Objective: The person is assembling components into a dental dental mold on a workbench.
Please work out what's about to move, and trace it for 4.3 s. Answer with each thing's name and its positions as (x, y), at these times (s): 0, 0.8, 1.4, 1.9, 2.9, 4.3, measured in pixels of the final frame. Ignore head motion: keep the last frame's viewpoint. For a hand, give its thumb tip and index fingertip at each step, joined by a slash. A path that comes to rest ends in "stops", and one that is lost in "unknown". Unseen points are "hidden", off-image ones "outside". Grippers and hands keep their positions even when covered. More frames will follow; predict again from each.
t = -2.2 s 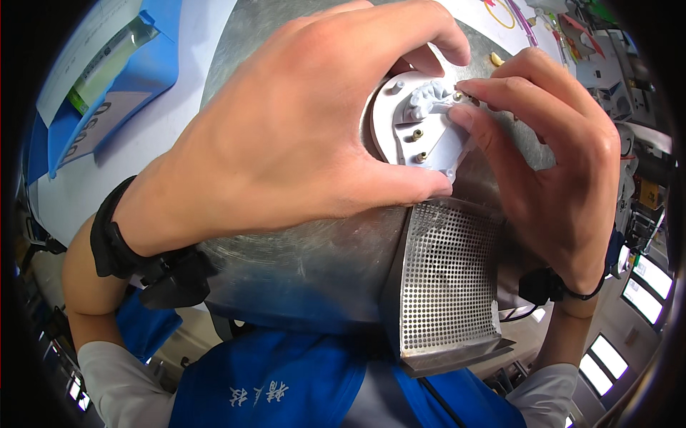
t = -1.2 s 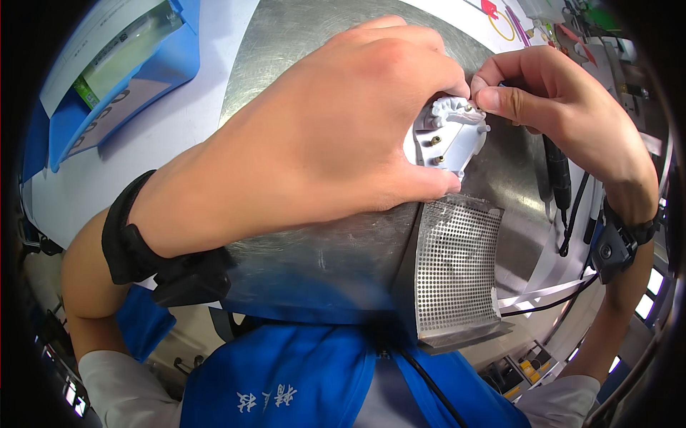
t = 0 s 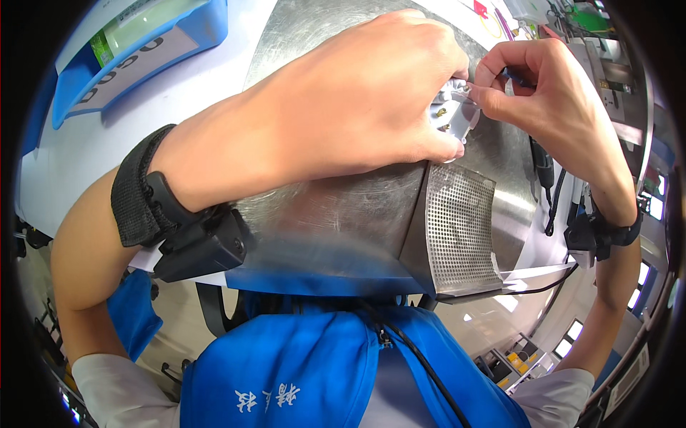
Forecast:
white dental model: (452, 116) (439, 113) (427, 115) (426, 123) (427, 107) (426, 90)
small blue screwdriver: (512, 75) (520, 82) (507, 85) (501, 80) (490, 71) (490, 91)
pink artificial gum piece: (464, 89) (455, 89) (445, 80) (446, 77) (444, 81) (444, 70)
left hand: (462, 144)/(478, 73) (434, 145)/(440, 79) (447, 150)/(443, 70) (440, 150)/(441, 70) (444, 145)/(468, 68) (415, 113)/(441, 57)
right hand: (479, 97)/(489, 96) (473, 107)/(474, 83) (459, 82)/(467, 82) (453, 73)/(458, 80) (462, 86)/(456, 73) (475, 92)/(475, 77)

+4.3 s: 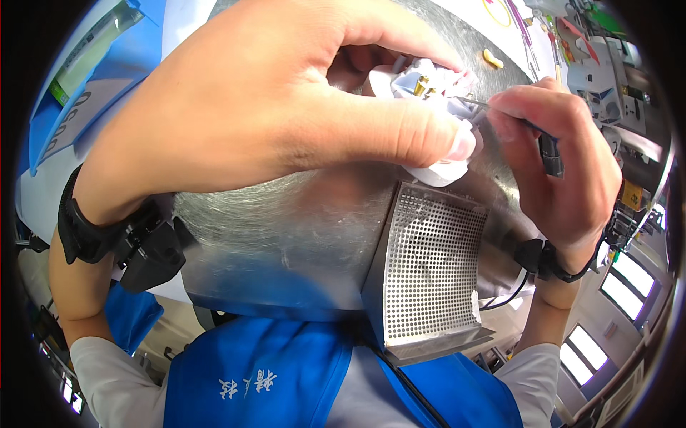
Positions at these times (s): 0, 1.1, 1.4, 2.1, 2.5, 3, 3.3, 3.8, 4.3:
white dental model: (429, 112) (438, 118) (438, 117) (438, 127) (434, 126) (436, 128) (434, 129) (431, 134) (431, 142)
small blue screwdriver: (514, 116) (528, 122) (516, 127) (506, 134) (518, 140) (507, 139) (509, 146) (505, 160) hidden
pink artificial gum piece: (454, 86) (470, 92) (470, 89) (474, 94) (471, 94) (470, 97) (471, 100) (469, 105) (468, 110)
left hand: (410, 147)/(452, 65) (369, 154)/(411, 67) (350, 161)/(394, 71) (347, 173)/(388, 80) (337, 175)/(378, 84) (366, 183)/(403, 94) (348, 180)/(384, 91) (350, 171)/(380, 85) (393, 155)/(419, 76)
right hand: (494, 113)/(497, 96) (485, 115)/(492, 103) (501, 121)/(500, 108) (482, 127)/(483, 120) (483, 124)/(489, 113) (476, 129)/(478, 119) (477, 127)/(479, 115) (473, 132)/(478, 118) (473, 130)/(481, 124)

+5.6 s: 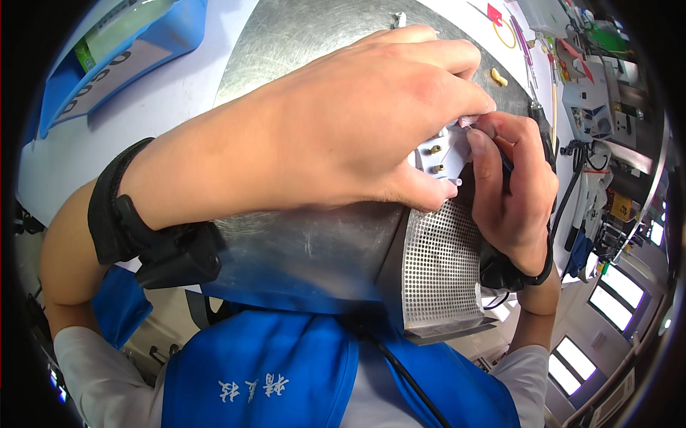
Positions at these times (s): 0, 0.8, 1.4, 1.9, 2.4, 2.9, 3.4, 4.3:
white dental model: (439, 153) (449, 149) (442, 149) (442, 156) (443, 152) (452, 147) (444, 137) (420, 127)
small blue screwdriver: hidden (502, 141) (500, 144) (515, 149) (531, 155) (546, 161) hidden hidden
pink artificial gum piece: (467, 121) (466, 117) hidden hidden hidden hidden (438, 103) hidden
left hand: (441, 174)/(466, 123) (445, 184)/(458, 106) (439, 167)/(442, 105) (447, 165)/(451, 104) (445, 168)/(445, 102) (453, 168)/(457, 86) (415, 109)/(424, 89) (387, 113)/(402, 115)
right hand: (472, 135)/(480, 122) (474, 138)/(488, 133) (473, 129)/(480, 127) (458, 134)/(459, 137) (461, 129)/(463, 138) (514, 150)/(505, 131) (443, 179)/(450, 85) (410, 189)/(398, 83)

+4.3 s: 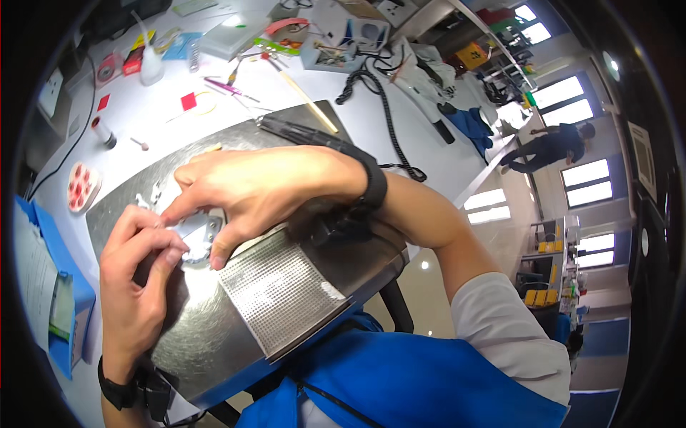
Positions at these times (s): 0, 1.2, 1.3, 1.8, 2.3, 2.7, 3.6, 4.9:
white dental model: (197, 235) (207, 238) (208, 232) (202, 233) (199, 231) (201, 235) (193, 243) (207, 205)
yellowish dental bridge: hidden hidden hidden hidden hidden hidden (243, 163) (212, 174)
left hand: (172, 253)/(175, 250) (182, 261)/(183, 255) (187, 257)/(184, 249) (160, 261)/(151, 247) (55, 311)/(51, 297) (222, 270)/(194, 192) (210, 280)/(195, 223) (209, 224)/(183, 198)
right hand: (224, 270)/(171, 227) (233, 259)/(177, 226) (237, 257)/(177, 220) (235, 250)/(170, 217) (231, 249)/(173, 203) (241, 151)/(223, 141) (259, 168)/(248, 154) (223, 177)/(210, 171)

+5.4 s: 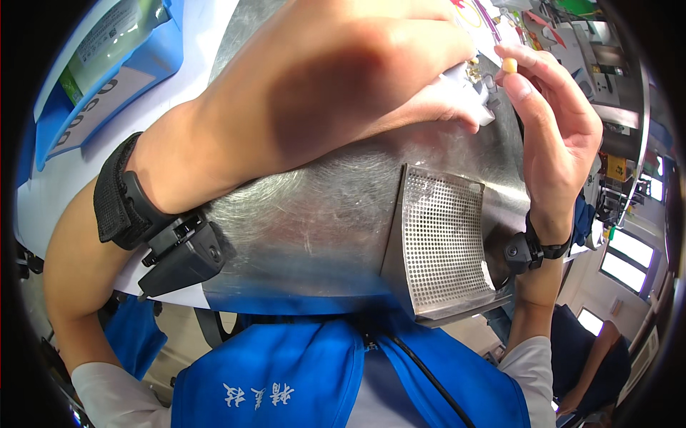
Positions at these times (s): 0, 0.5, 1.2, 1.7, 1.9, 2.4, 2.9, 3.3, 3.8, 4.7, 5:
white dental model: (472, 90) (470, 121) (472, 130) (480, 127) (473, 127) (465, 120) (468, 111) (467, 100) (448, 104) (443, 103) (425, 95)
yellowish dental bridge: (509, 65) (492, 70) (466, 79) (485, 93) (483, 92) (479, 89) (479, 84) (474, 73) (459, 80) (441, 117) (423, 118)
left hand: (444, 105)/(464, 48) (432, 147)/(465, 89) (433, 140)/(467, 79) (473, 160)/(513, 84) (441, 126)/(479, 72) (443, 113)/(477, 58) (448, 83)/(471, 31) (430, 93)/(451, 31) (429, 112)/(463, 51) (397, 129)/(452, 95) (434, 93)/(490, 15)
right hand: (518, 84)/(507, 51) (525, 71)/(501, 61) (482, 84)/(469, 62) (489, 95)/(487, 80) (475, 89)/(474, 82) (490, 89)/(479, 68) (493, 105)/(480, 72) (502, 119)/(495, 69) (470, 139)/(490, 69) (493, 78)/(484, 58) (487, 73)/(480, 61)

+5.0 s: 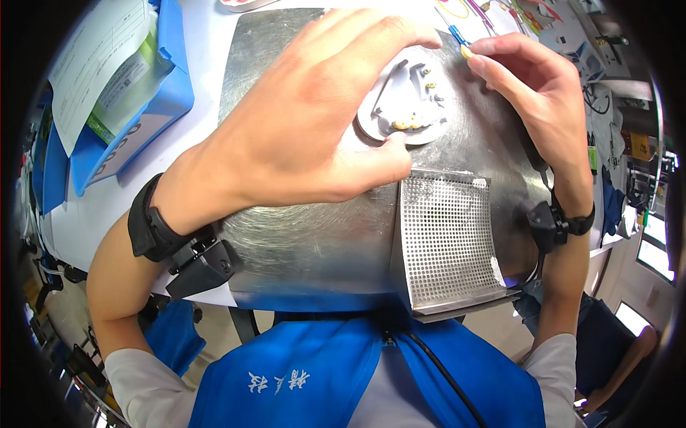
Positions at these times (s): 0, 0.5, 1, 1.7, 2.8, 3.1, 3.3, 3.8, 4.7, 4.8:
white dental model: (405, 102) (412, 102) (415, 109) (436, 118) (427, 101) (405, 95) (401, 103) (409, 104) (409, 105) (403, 106)
yellowish dental bridge: (406, 124) (434, 123) (445, 125) (461, 119) (461, 94) (435, 81) (428, 80) (429, 73) (426, 73) (418, 77)
yellowish dental bridge: (466, 51) (452, 56) (435, 62) (432, 69) (412, 62) (385, 90) (392, 112) (403, 113) (401, 116) (396, 121)
left hand: (419, 97)/(450, 10) (420, 142)/(433, 35) (419, 128)/(400, 43) (395, 110)/(365, 45) (395, 110)/(362, 52) (408, 130)/(348, 99) (422, 124)/(395, 70) (424, 134)/(408, 68) (420, 139)/(401, 76) (422, 141)/(400, 77)
right hand: (479, 65)/(472, 53) (476, 69)/(453, 48) (452, 80)/(439, 58) (462, 83)/(444, 62) (438, 122)/(427, 39) (451, 115)/(453, 81) (436, 98)/(442, 72) (434, 87)/(439, 71) (440, 90)/(446, 80) (435, 90)/(441, 80)

